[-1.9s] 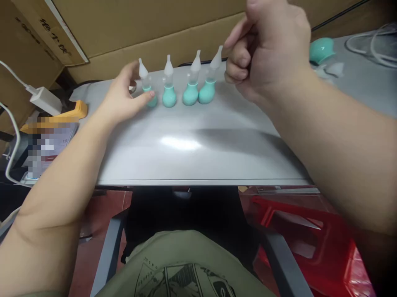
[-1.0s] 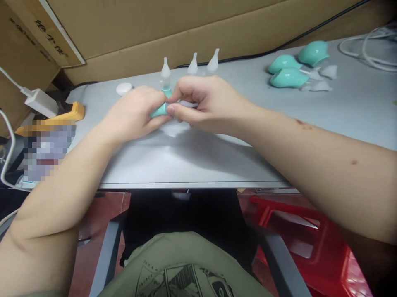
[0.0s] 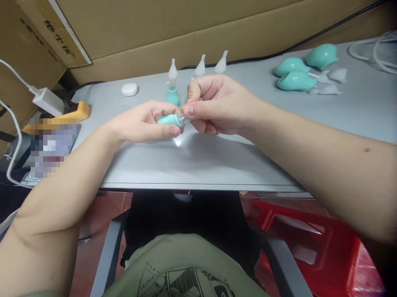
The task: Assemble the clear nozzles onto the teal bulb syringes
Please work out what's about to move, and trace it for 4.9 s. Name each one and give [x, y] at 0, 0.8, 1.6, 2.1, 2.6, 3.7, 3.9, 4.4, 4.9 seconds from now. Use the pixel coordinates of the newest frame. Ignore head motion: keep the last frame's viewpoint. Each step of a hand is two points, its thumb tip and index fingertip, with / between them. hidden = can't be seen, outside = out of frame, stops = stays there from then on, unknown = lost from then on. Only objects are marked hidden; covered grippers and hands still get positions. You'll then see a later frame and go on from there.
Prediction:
teal syringe bulb: [167, 121] [167, 122] [162, 117] [161, 113] [166, 109] [168, 111] [168, 111] [168, 111] hidden
clear plastic connector chamber: [183, 119] [180, 119] [179, 111] [180, 112] [176, 112] [159, 86] [164, 104] [170, 108] [169, 116]
translucent nozzle tip: hidden hidden hidden hidden [194, 101] [183, 112] [172, 135] stops
left hand: [194, 145]/[176, 134] [182, 131]/[181, 135] [176, 130]/[176, 121] [168, 115]/[168, 108] [167, 116]/[170, 104] [170, 93]/[164, 77] [171, 114]/[174, 97] [178, 120]/[177, 103] [183, 131]/[171, 113]
right hand: [171, 116]/[194, 109] [164, 120]/[190, 113] [173, 113]/[187, 105] [169, 102]/[182, 108] [168, 110]/[182, 105] [175, 117]/[176, 110] [175, 139]/[174, 142] [173, 108]/[176, 111] [173, 116]/[176, 125]

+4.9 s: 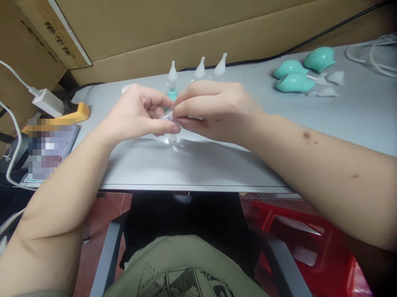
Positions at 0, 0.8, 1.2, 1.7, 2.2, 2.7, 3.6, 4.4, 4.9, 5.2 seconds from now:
left hand: [184, 133]/[172, 114] [188, 129]/[173, 113] [187, 131]/[174, 113] [188, 129]/[177, 113] [186, 129]/[173, 112] [193, 127]/[174, 112] [190, 131]/[174, 118] [189, 131]/[177, 116] [186, 133]/[173, 118] [192, 124]/[176, 110]
right hand: [174, 117]/[176, 126] [178, 109]/[184, 114] [175, 111]/[185, 112] [175, 110]/[185, 110] [182, 111]/[184, 112] [177, 110]/[184, 113] [181, 113]/[186, 115] [184, 117]/[186, 114] [181, 117]/[188, 117] [180, 110]/[186, 114]

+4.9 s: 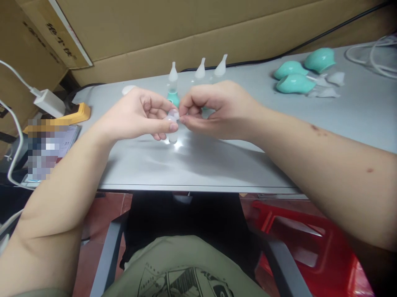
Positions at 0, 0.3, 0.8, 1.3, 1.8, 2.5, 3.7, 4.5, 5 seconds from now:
clear plastic connector chamber: [173, 116] [172, 111] [172, 109] [174, 111] [172, 107] [173, 110] [171, 107] [162, 105] [165, 126]
left hand: [185, 134]/[173, 119] [192, 125]/[176, 111] [192, 125]/[175, 109] [184, 128]/[178, 110] [174, 122]/[172, 105] [180, 124]/[173, 105] [179, 127]/[169, 105] [182, 122]/[159, 106] [161, 130]/[160, 128]
right hand: [181, 118]/[188, 118] [180, 111]/[185, 115] [172, 114]/[183, 111] [177, 114]/[187, 112] [174, 110]/[184, 109] [176, 110]/[185, 108] [168, 104]/[183, 107] [175, 108]/[190, 103] [183, 126]/[182, 131]

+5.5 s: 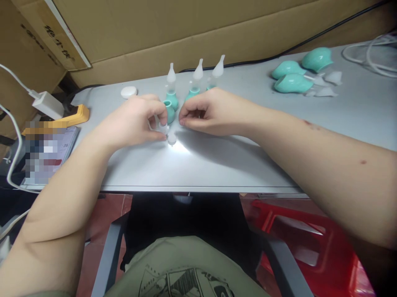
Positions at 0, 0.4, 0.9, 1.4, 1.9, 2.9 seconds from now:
translucent nozzle tip: [172, 138] [172, 138] [173, 96] [178, 102] [178, 99] [167, 131]
left hand: [158, 137]/[161, 129] [168, 137]/[172, 142] [180, 94]/[164, 96] [180, 101]/[163, 107] [181, 100]/[162, 107] [159, 129]/[163, 132]
right hand: [185, 123]/[185, 127] [183, 122]/[185, 128] [167, 103]/[178, 94] [171, 104]/[184, 99] [169, 103]/[188, 97] [190, 131]/[184, 131]

